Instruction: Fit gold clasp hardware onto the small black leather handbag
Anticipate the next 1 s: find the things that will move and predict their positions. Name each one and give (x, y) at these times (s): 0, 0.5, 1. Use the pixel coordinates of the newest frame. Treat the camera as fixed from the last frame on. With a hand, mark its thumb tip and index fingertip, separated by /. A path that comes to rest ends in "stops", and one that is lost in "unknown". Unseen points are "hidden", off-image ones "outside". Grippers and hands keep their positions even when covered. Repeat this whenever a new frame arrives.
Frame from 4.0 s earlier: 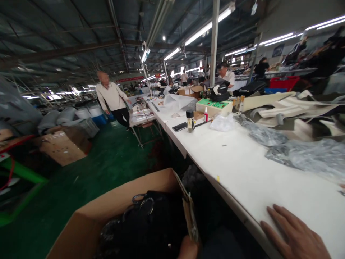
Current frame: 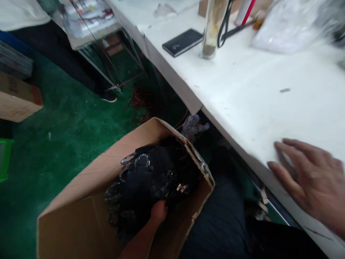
stack of black leather bag panels: (147, 183) (164, 241) hidden

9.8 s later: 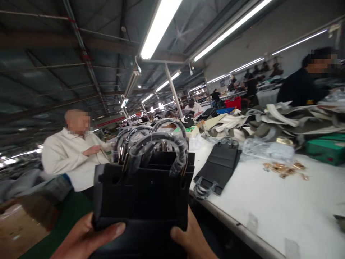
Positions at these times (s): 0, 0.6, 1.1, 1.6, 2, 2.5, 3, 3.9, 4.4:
stack of black leather bag panels: (143, 205) (209, 148) (214, 154) (210, 158) (210, 157) (214, 158) stops
small black leather handbag: hidden hidden hidden hidden hidden hidden hidden (241, 193) (245, 237)
left hand: (128, 214)/(128, 206) (205, 137)/(198, 132) (211, 154)/(206, 151) (200, 166)/(194, 160) (194, 158)/(190, 156) (196, 154)/(201, 159) (198, 156)/(199, 160) (210, 191)/(214, 187) unknown
right hand: (176, 232)/(174, 194) (227, 146)/(229, 147) (232, 168)/(238, 168) (222, 181)/(230, 182) (225, 168)/(232, 171) (226, 163)/(229, 163) (229, 163)/(239, 166) (269, 160)/(259, 159) (267, 214)/(265, 199)

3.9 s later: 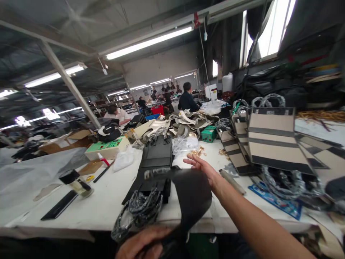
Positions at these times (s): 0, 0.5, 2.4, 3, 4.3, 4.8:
small black leather handbag: (186, 201) (197, 243) hidden (204, 221) (203, 210) (205, 212)
small gold clasp piece: hidden hidden (203, 153) (194, 191) (191, 196) (192, 197)
right hand: (193, 156)/(187, 157) (204, 204)/(199, 190) (204, 154)/(203, 153) (192, 191)/(193, 188) (191, 199)/(191, 195) (191, 200)/(192, 194)

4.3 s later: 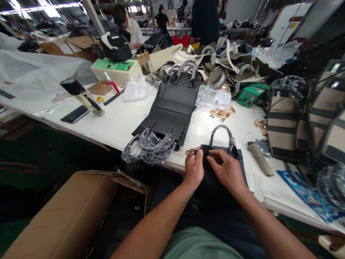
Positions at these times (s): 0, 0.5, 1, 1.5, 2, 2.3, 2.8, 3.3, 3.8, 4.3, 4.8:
small black leather handbag: (221, 173) (222, 175) (222, 174) (220, 174) (216, 171) (218, 171) (217, 172) (213, 166) (211, 155) (211, 164) (211, 173)
small gold clasp piece: (209, 155) (210, 155) (210, 155) (209, 154) (207, 152) (206, 151) (208, 153) (203, 151) (202, 153) (203, 156) (204, 158)
left hand: (200, 150)/(202, 149) (202, 151)/(205, 151) (202, 150)/(205, 150) (203, 151)/(206, 151) (199, 149)/(202, 155) (201, 150)/(203, 150) (200, 149)/(200, 160) (199, 146)/(201, 155) (196, 150)/(198, 153) unknown
right hand: (209, 158)/(210, 153) (209, 159)/(210, 153) (210, 158)/(210, 154) (208, 156)/(209, 153) (206, 155)/(209, 152) (206, 153)/(206, 152) (209, 158)/(206, 150) (207, 155)/(201, 154) (201, 154)/(200, 144) unknown

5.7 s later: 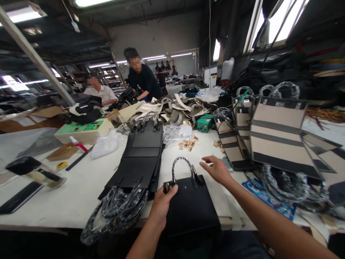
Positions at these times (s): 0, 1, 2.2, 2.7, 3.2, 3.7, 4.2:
small black leather handbag: (190, 207) (189, 200) (189, 216) (190, 233) (193, 229) (196, 225) (195, 224)
small gold clasp piece: hidden (195, 144) (195, 180) (192, 195) (202, 194) (196, 183) (205, 196)
left hand: (177, 185)/(177, 187) (174, 180)/(176, 180) (176, 194)/(175, 193) (164, 196)/(178, 202) (182, 208)/(187, 198) (184, 204)/(189, 197) (184, 204)/(188, 197)
right hand: (203, 162)/(204, 160) (194, 147)/(194, 145) (196, 176)/(193, 175) (193, 200)/(190, 192) (203, 197)/(204, 193) (196, 188)/(197, 184) (208, 201)/(207, 199)

